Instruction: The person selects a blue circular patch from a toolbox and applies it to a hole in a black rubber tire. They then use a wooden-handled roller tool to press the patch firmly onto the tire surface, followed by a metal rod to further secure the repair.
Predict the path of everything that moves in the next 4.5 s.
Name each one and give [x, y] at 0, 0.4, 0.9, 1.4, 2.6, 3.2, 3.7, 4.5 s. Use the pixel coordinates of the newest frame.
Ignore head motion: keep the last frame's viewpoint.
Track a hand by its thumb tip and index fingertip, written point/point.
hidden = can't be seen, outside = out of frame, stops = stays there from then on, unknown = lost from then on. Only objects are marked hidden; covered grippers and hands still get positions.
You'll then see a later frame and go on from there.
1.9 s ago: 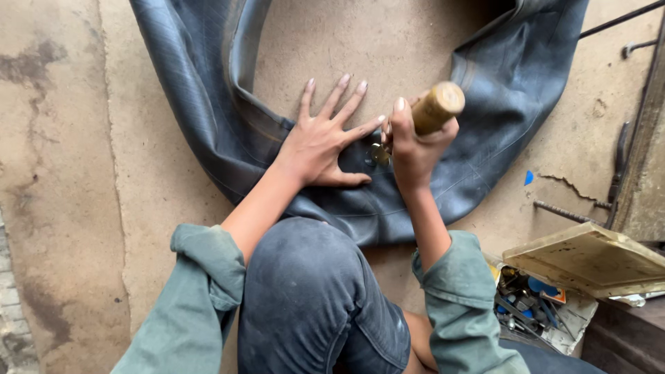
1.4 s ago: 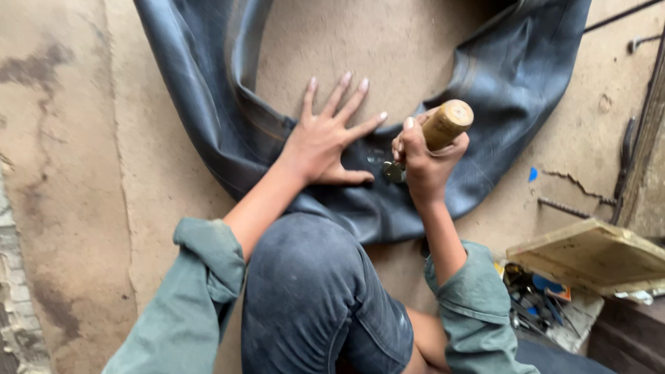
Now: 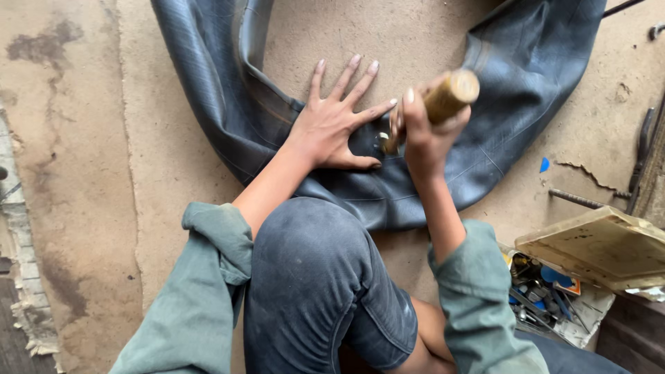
wooden-handled roller tool: [436, 107] [397, 89] [456, 201] [483, 200] stops
left hand: [378, 169]/[398, 100] [372, 171]/[361, 116] [386, 165]/[406, 116] [414, 155]/[439, 111] [400, 150]/[420, 116] [430, 145]/[453, 110] [423, 130]/[449, 93] [394, 170]/[423, 112]
right hand: [409, 92]/[424, 90] [369, 91]/[384, 91] [467, 195]/[500, 195] outside outside outside unknown

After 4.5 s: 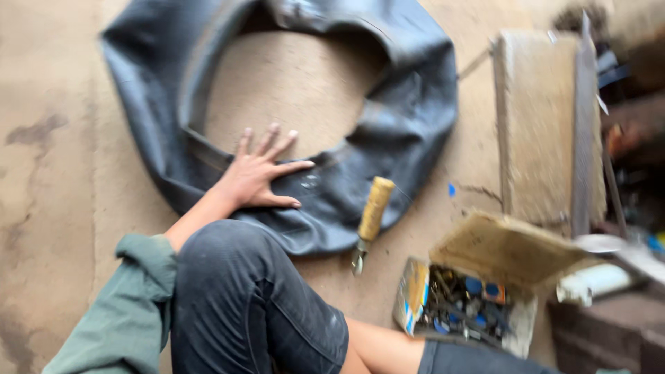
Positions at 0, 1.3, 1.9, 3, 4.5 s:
long metal rod: [636, 260] [395, 127] [366, 136] [397, 132] [353, 268]
right hand: outside/[657, 229] [343, 125]/[343, 153] [318, 130]/[323, 152] [329, 120]/[339, 142] [350, 280]/[352, 252]

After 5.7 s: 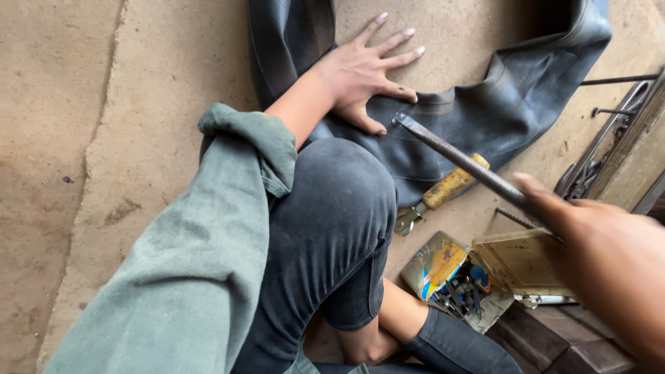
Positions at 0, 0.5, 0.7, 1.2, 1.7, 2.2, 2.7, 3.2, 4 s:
long metal rod: [494, 182] [523, 125] [526, 111] [525, 105] [530, 121] [542, 126] [540, 120] [533, 100] [546, 88]
left hand: [377, 138]/[415, 99] [375, 137]/[411, 100] [372, 135]/[409, 97] [378, 142]/[411, 102] [383, 142]/[417, 103] [384, 137]/[416, 97] [382, 134]/[415, 95] [384, 134]/[421, 94] [381, 95]/[412, 91]
right hand: [551, 239]/[528, 186] [560, 177]/[588, 141] [522, 111]/[543, 93] [511, 85]/[501, 107] [557, 81]/[532, 118] [573, 81]/[544, 120] [569, 82]/[538, 115] [558, 70]/[519, 106] [578, 51]/[534, 88]

